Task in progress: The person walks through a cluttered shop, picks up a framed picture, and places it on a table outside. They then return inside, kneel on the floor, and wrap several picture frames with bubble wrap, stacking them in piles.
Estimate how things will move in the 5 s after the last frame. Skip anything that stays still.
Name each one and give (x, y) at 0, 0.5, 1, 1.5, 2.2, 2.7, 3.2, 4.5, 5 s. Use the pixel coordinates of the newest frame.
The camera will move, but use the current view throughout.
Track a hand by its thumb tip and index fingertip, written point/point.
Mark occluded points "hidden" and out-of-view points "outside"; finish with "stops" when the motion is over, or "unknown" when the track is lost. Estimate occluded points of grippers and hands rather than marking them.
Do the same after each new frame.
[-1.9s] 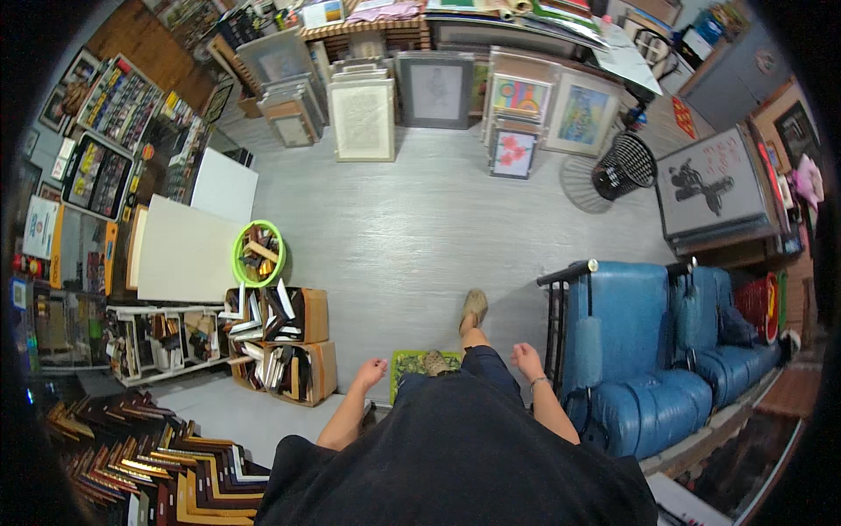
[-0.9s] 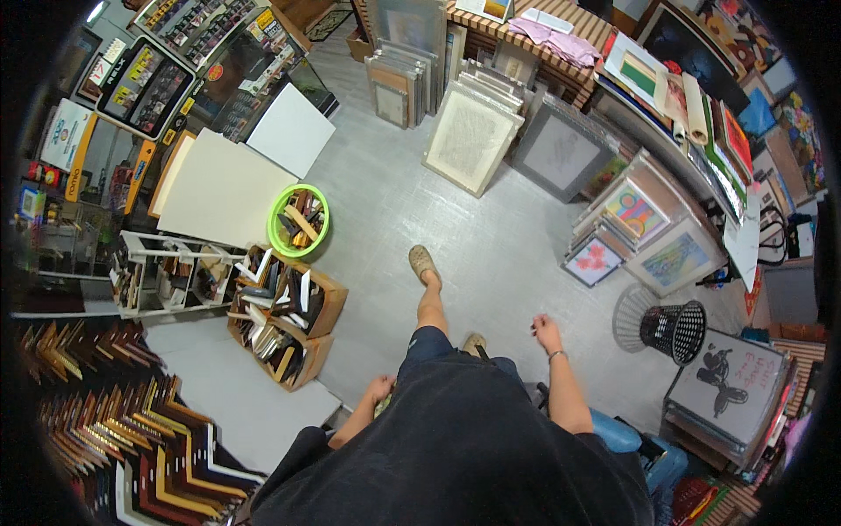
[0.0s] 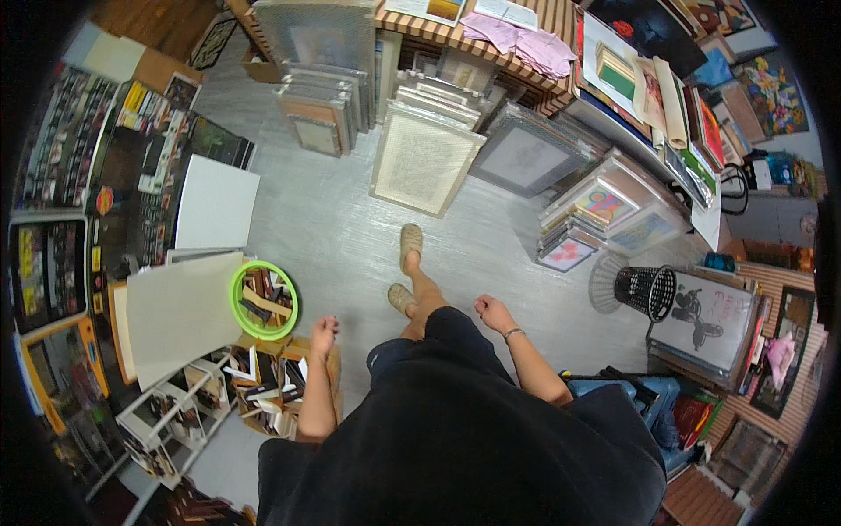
left hand: (332, 317)/(335, 321) (305, 324)/(310, 331) (264, 268)/(269, 276) (253, 253)/(259, 260) (244, 201)/(246, 206) (344, 205)/(342, 208) (390, 202)/(379, 204) (545, 230)/(533, 231) (570, 279)/(557, 276)
right hand: (475, 302)/(478, 304) (438, 248)/(442, 251) (382, 218)/(387, 223) (356, 202)/(360, 206) (393, 265)/(397, 273) (458, 305)/(454, 309) (476, 331)/(469, 332) (549, 354)/(542, 354) (604, 359)/(600, 359)

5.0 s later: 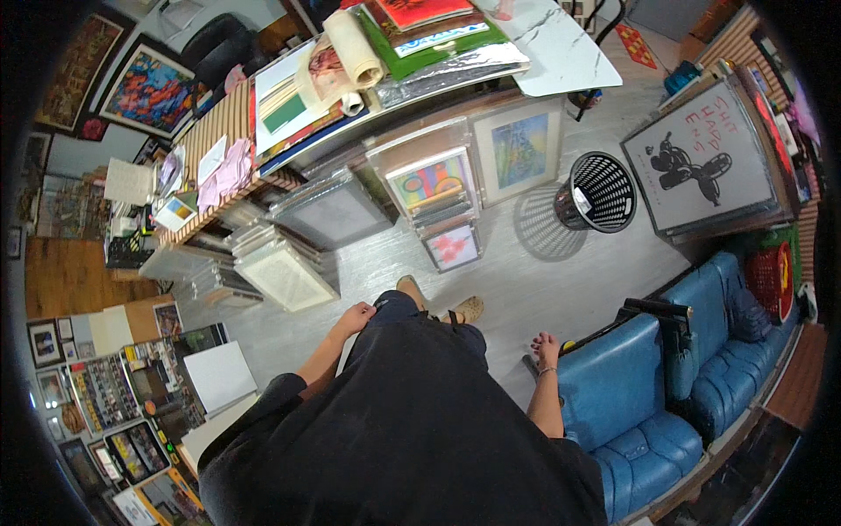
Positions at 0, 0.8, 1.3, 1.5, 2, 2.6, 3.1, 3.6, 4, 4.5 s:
left hand: (374, 308)/(370, 310) (376, 350)/(372, 349) (367, 335)/(365, 339) (366, 341)/(366, 347) (345, 331)/(351, 334) (305, 372)/(313, 375) (304, 387)/(314, 388) (271, 368)/(281, 370) (243, 380)/(249, 382) (267, 325)/(272, 328)
right hand: (541, 332)/(537, 333) (528, 303)/(525, 306) (508, 327)/(506, 330) (505, 328)/(504, 330) (495, 325)/(496, 330) (404, 302)/(413, 301) (329, 284)/(336, 281) (292, 270)/(297, 263) (288, 266)/(287, 251) (298, 255)/(297, 251)

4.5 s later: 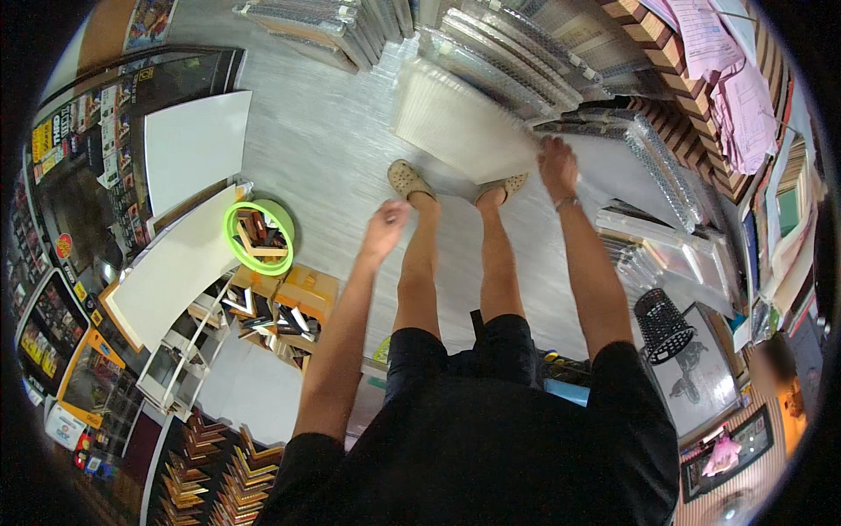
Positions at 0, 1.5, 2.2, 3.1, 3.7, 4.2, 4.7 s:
cream-framed calligraphy picture: (463, 125) (251, 66) (294, 38) (288, 42) stops
small gold-framed picture: hidden (438, 131) (326, 94) (302, 73) stops
white-framed blue painting: hidden (447, 84) (447, 84) (447, 84) (447, 84) (451, 88) (434, 124)
pair of wrapped white frames: hidden (504, 59) (504, 59) (504, 59) (504, 59) (504, 59) (496, 76)
left hand: (407, 209)/(401, 202) (247, 52)/(247, 55) (254, 41)/(264, 39) (320, 163)/(330, 160) (322, 244)/(329, 247) (397, 164)/(396, 158) (457, 137)/(435, 127)
right hand: (543, 156)/(546, 145) (464, 156)/(469, 138) (348, 102)/(344, 87) (306, 54)/(306, 38) (362, 101)/(365, 76) (493, 111)/(512, 97) (505, 111)/(525, 99)

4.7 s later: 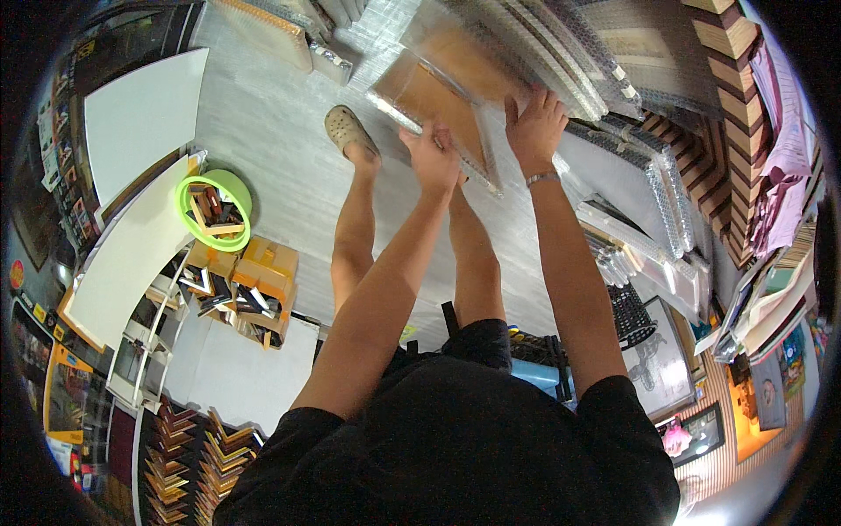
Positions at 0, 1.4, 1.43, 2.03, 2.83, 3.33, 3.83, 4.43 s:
white-framed blue painting: (427, 121) (351, 223) (345, 228) (234, 242) (193, 133) (178, 110) (173, 118) (173, 118)
pair of wrapped white frames: (506, 59) (460, 158) (453, 164) (205, 183) (146, 148) (131, 119) stops
wrapped dark frames with three-panel picture: hidden (519, 43) (519, 43) (519, 43) (519, 43) (519, 43) (519, 43) (540, 42)
left hand: (448, 128)/(421, 112) (360, 239)/(348, 236) (351, 247)/(340, 244) (233, 262)/(234, 264) (175, 139)/(172, 143) (134, 144)/(138, 147) (262, 215)/(268, 214) (427, 135)/(426, 133)
right hand: (509, 102)/(536, 92) (500, 199)/(511, 178) (493, 205)/(504, 184) (217, 191)/(199, 169) (135, 129)/(126, 131) unknown

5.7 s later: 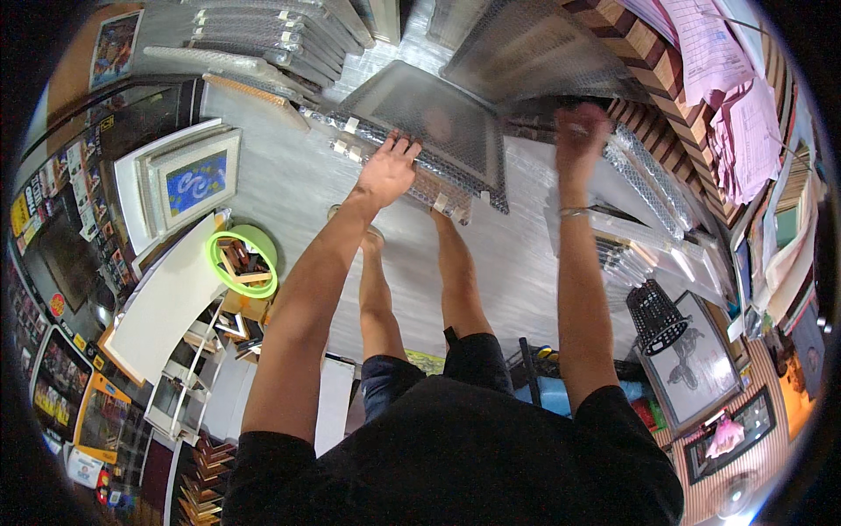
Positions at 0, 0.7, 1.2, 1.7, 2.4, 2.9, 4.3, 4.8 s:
wrapped dark frames with three-panel picture: (414, 147) (412, 218) (351, 255) (245, 210) (193, 184) stops
left hand: (405, 171)/(402, 165) (393, 264)/(391, 258) (325, 305)/(320, 292) (225, 256)/(221, 249) (169, 208)/(166, 208) (244, 255)/(241, 249) (477, 394)/(479, 384) (494, 404)/(498, 399)
right hand: (551, 113)/(565, 102) (584, 108)/(598, 96) (365, 225)/(369, 205) (415, 269)/(428, 262) (315, 220)/(324, 217) (299, 202)/(308, 197) (352, 388)/(348, 380) (402, 403)/(401, 394)

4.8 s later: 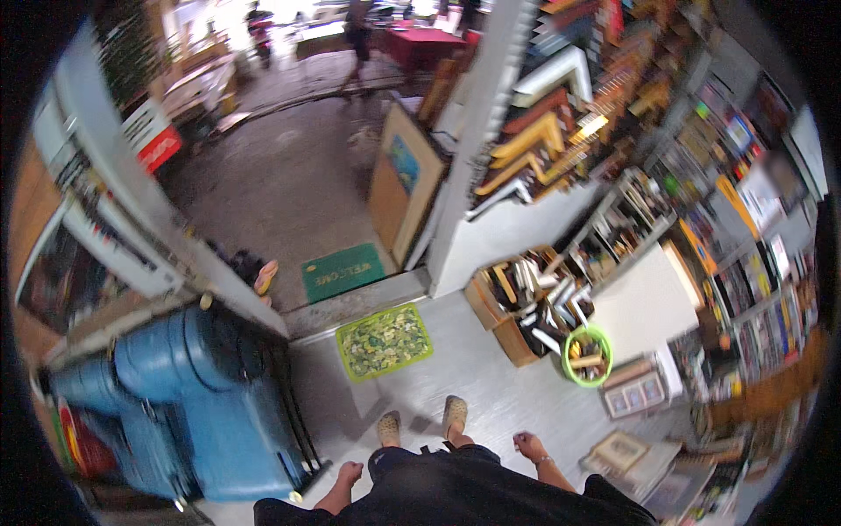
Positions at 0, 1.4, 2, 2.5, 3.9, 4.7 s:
wrapped grey frame with beige panel: outside outside outside outside (590, 513) (583, 481)
left hand: (368, 463)/(367, 466) (563, 428)/(556, 427) (606, 443)/(600, 440) (608, 492)/(601, 490) (630, 509)/(626, 505) (632, 490)/(643, 486)
right hand: (517, 439)/(519, 440) outside outside outside outside (601, 501)/(604, 503)

